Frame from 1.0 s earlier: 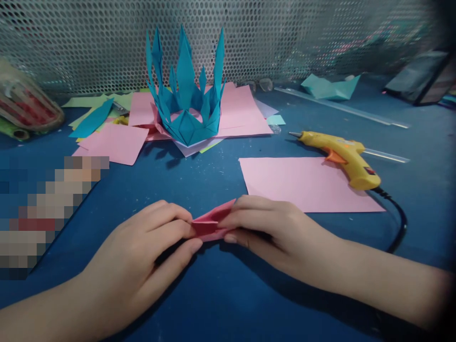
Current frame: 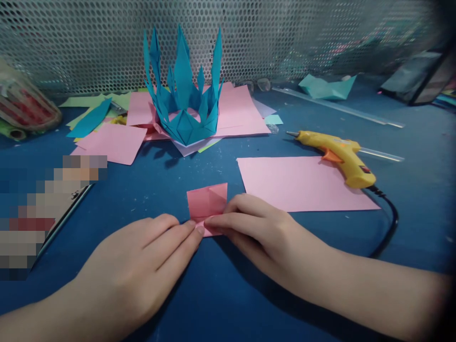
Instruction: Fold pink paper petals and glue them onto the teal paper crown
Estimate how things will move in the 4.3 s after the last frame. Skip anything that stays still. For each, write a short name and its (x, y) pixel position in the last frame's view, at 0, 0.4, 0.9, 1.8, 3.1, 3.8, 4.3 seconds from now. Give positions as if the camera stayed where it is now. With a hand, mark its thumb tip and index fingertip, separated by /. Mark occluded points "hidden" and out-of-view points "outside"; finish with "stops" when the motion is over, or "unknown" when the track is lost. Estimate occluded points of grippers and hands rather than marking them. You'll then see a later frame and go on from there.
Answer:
small folded pink origami paper: (207, 209) (207, 211) (208, 214) (207, 207) (210, 256) (209, 239) (209, 239)
left hand: (201, 248)/(223, 238) (219, 258)/(225, 250) (214, 255)/(223, 250) (215, 249)/(234, 240) (234, 284)/(229, 263) (217, 240)/(230, 228) (201, 262)/(229, 256)
right hand: (250, 225)/(231, 228) (249, 224)/(232, 226) (256, 227)/(241, 234) (269, 204)/(245, 191) (249, 271)/(254, 275) (245, 246)/(240, 246) (245, 248)/(229, 255)

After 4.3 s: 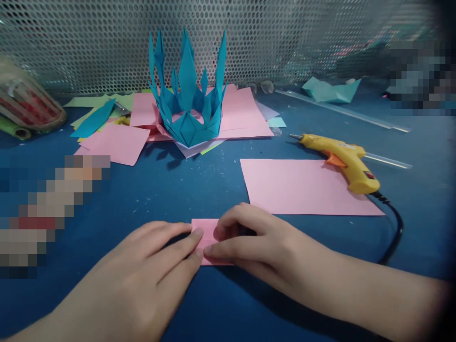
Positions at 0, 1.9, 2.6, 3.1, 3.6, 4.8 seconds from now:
small folded pink origami paper: (211, 241) (211, 241) (211, 242) (211, 243) (213, 239) (218, 228)
left hand: (203, 265)/(230, 259) (194, 267)/(233, 260) (195, 285)/(230, 269) (191, 288)/(224, 276) unknown
right hand: (248, 252)/(230, 258) (249, 250)/(235, 258) (249, 262)/(240, 269) (270, 246)/(270, 277) (247, 250)/(227, 234) (266, 221)/(263, 229)

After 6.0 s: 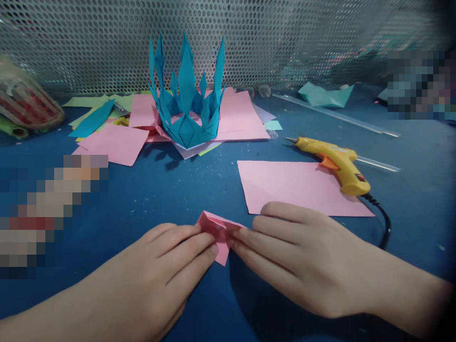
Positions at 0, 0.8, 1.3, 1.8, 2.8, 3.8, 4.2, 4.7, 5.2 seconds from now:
left hand: (218, 272)/(245, 254) (252, 311)/(248, 264) (248, 315)/(249, 263) (244, 313)/(245, 266) (220, 249)/(238, 223) (211, 251)/(236, 244) (192, 279)/(227, 260) (202, 245)/(233, 226) (206, 262)/(225, 246)
right hand: (277, 251)/(271, 260) (275, 251)/(262, 251) (272, 246)/(262, 256) (270, 253)/(254, 259) (248, 260)/(244, 248) (269, 250)/(255, 265) (263, 247)/(253, 259) stops

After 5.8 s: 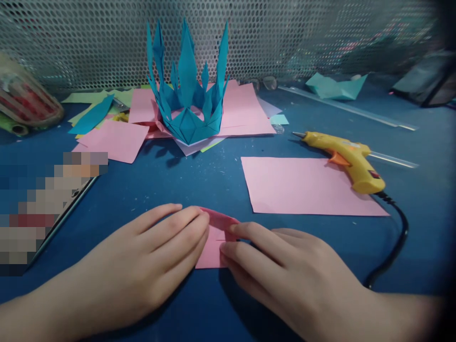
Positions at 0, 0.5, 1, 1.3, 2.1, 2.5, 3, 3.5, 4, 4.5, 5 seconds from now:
left hand: (212, 260)/(233, 240) (219, 250)/(235, 228) (183, 264)/(226, 254) (201, 254)/(230, 236) (195, 239)/(224, 236) (200, 234)/(218, 233) (202, 247)/(224, 247) (203, 264)/(221, 257) (203, 281)/(223, 264) (214, 278)/(234, 258) (219, 288)/(241, 258)
right hand: (268, 247)/(257, 259) (271, 249)/(259, 262) (266, 246)/(257, 260) (263, 244)/(250, 247) (259, 251)/(236, 234) (261, 253)/(235, 236) (263, 249)/(241, 247) (268, 251)/(244, 250) (265, 252)/(250, 252) (276, 241)/(248, 238) (281, 242)/(264, 259)

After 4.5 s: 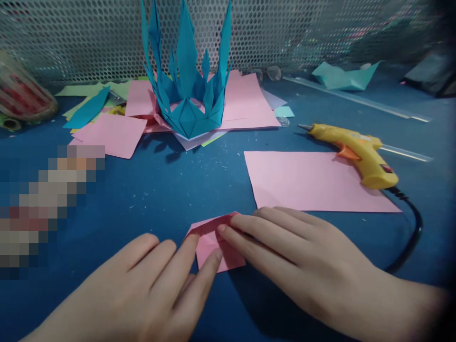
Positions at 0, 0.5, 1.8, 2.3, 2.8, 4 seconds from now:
small folded pink origami paper: (215, 241) (217, 238) (218, 241) (220, 242) (222, 242) (205, 245)
left hand: (215, 280)/(236, 257) (220, 291)/(243, 258) (226, 291)/(248, 261) (225, 295)/(252, 263) (213, 279)/(247, 268) (217, 230)/(220, 245)
right hand: (283, 242)/(251, 237) (288, 242)/(268, 258) (284, 252)/(262, 253) (285, 260)/(253, 251) (286, 264)/(248, 252) (246, 229)/(241, 237)

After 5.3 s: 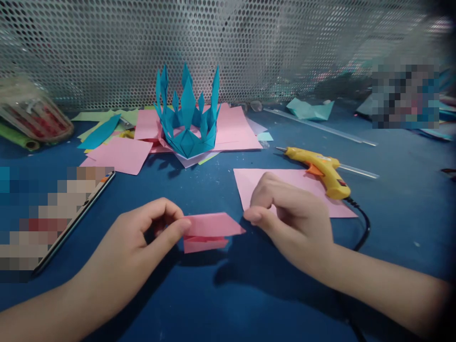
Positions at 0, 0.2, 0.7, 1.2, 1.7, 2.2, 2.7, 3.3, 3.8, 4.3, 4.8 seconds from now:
small folded pink origami paper: (207, 231) (204, 254) (207, 230) (208, 229) (214, 242) (213, 238) (214, 240) (215, 241) (215, 242) (214, 243) (211, 241)
left hand: (215, 220)/(204, 239) (217, 234)/(204, 258) (217, 245)/(236, 239) (227, 261)/(231, 246) (221, 282)/(239, 262) (220, 296)/(244, 269) (223, 295)/(245, 269) (217, 291)/(246, 268) (223, 282)/(240, 268) (221, 285)/(242, 267) (233, 305)/(257, 297)
right hand: (262, 210)/(283, 229) (235, 290)/(245, 249) (265, 217)/(249, 231) (258, 218)/(247, 226) (256, 223)/(255, 237) (251, 221)/(243, 228) (258, 225)/(252, 241) (257, 227)/(257, 245) (264, 231)/(250, 240) (266, 249)/(250, 242) (269, 253)/(239, 248)

